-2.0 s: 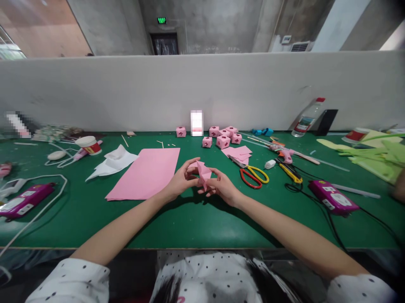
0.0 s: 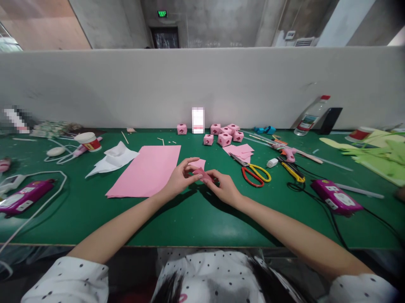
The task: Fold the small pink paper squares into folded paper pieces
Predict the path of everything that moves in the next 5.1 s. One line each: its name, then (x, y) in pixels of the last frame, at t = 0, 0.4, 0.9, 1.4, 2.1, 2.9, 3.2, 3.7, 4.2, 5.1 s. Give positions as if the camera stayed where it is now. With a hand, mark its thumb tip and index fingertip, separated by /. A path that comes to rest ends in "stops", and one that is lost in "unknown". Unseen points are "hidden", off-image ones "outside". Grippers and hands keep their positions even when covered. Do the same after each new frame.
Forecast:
left hand: (202, 176)/(199, 160) (202, 174)/(200, 168) (202, 173)/(198, 169) (201, 173)/(198, 169) (201, 175)/(198, 171) (202, 175)/(198, 170) (201, 174)/(198, 170) (202, 174)/(198, 170) (205, 183)/(204, 178) (205, 181)/(202, 173)

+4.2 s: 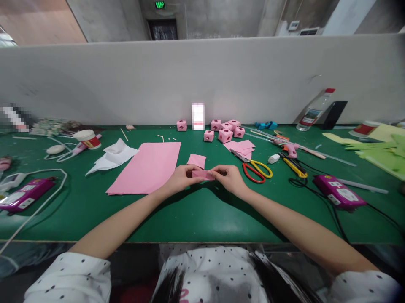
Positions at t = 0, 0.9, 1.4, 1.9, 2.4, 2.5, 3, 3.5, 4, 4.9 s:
folded pink paper square: (203, 175) (201, 173) (202, 174) (206, 171) (201, 167) (202, 168) (203, 168) (206, 171) (219, 159) (204, 172)
left hand: (205, 180)/(204, 175) (205, 178)/(203, 169) (206, 179)/(204, 169) (205, 176)/(205, 167) (201, 172)/(200, 163) (202, 173)/(200, 163) (204, 174)/(202, 165) (206, 176)/(204, 166) (196, 167)/(194, 158) (202, 177)/(202, 177)
right hand: (209, 172)/(208, 176) (203, 178)/(207, 180) (206, 178)/(208, 179) (207, 177)/(205, 173) (221, 164)/(221, 164) (215, 167)/(214, 165) (213, 170)/(216, 171) (205, 174)/(204, 175) (217, 162)/(218, 164) (205, 174)/(204, 175)

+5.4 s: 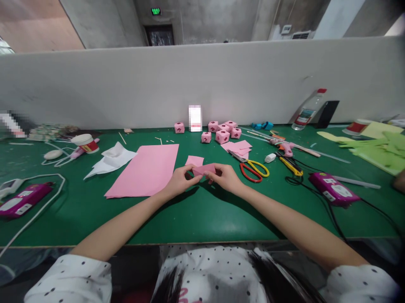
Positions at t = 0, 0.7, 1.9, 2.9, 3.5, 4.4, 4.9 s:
folded pink paper square: (204, 170) (201, 170) (221, 157) stops
folded pink paper square: (195, 161) (195, 161) (198, 166) (202, 166) (204, 169) (203, 164) (201, 168)
left hand: (202, 177)/(200, 174) (200, 174)/(199, 174) (194, 171)/(197, 163) (194, 165)/(195, 164) (202, 173)/(203, 167) (198, 169)/(198, 160) (198, 169)/(196, 156)
right hand: (205, 173)/(204, 172) (212, 166)/(210, 165) (205, 173)/(201, 169) (207, 166)/(209, 168) (204, 169)/(202, 166) (204, 171)/(206, 165) (204, 172)/(200, 169)

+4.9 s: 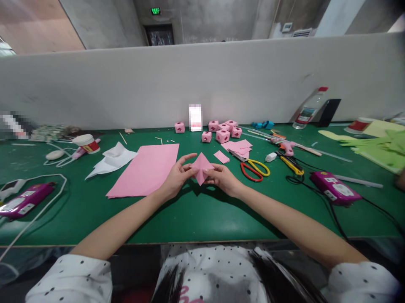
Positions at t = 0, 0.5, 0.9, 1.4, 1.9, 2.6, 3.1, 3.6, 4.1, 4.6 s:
folded pink paper square: (202, 167) (205, 165) (204, 168) (204, 167) (205, 170) (205, 172) (203, 171) (205, 169) (206, 177) (206, 178)
left hand: (199, 168)/(197, 155) (196, 166)/(194, 161) (204, 174)/(200, 165) (202, 175)/(200, 167) (201, 173)/(201, 170) (201, 175)/(203, 173) (201, 173)/(201, 169) (201, 171)/(198, 162) (202, 174)/(201, 168) (199, 169)/(200, 173)
right hand: (204, 171)/(201, 169) (205, 167)/(207, 169) (202, 170)/(201, 170) (202, 171)/(203, 172) (203, 171)/(204, 173) (204, 173)/(204, 171) (204, 173)/(206, 172) (207, 167)/(207, 168) (204, 171)/(205, 175) (203, 172)/(206, 176)

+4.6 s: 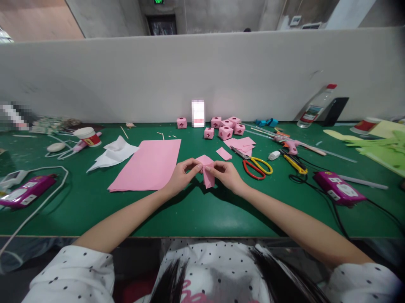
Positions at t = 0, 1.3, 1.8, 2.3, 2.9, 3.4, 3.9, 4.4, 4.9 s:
right hand: (206, 168)/(208, 173) (204, 170)/(209, 176) (208, 166)/(213, 173) (207, 168)/(211, 174) (203, 172)/(206, 177) (204, 174)/(207, 177) (207, 174)/(207, 175) (219, 162)/(216, 161) (213, 170)/(212, 171)

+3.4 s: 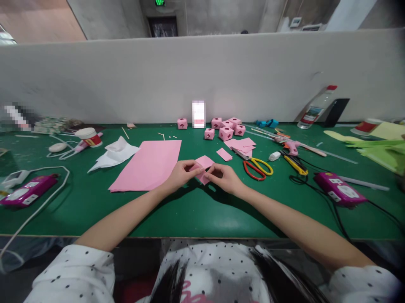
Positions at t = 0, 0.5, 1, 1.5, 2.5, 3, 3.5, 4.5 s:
folded pink paper square: (203, 176) (206, 174) (208, 169) (208, 173) (214, 165) (208, 171) stops
left hand: (204, 169)/(203, 171) (206, 173)/(205, 176) (202, 170)/(200, 173) (204, 172)/(203, 175) (193, 164)/(194, 166) (204, 171)/(203, 172) (204, 172)/(204, 174) (201, 170)/(200, 173)
right hand: (205, 174)/(208, 177) (208, 175)/(208, 175) (220, 163)/(217, 161) (214, 171)/(213, 172) (219, 162)/(218, 164) (210, 171)/(209, 172) stops

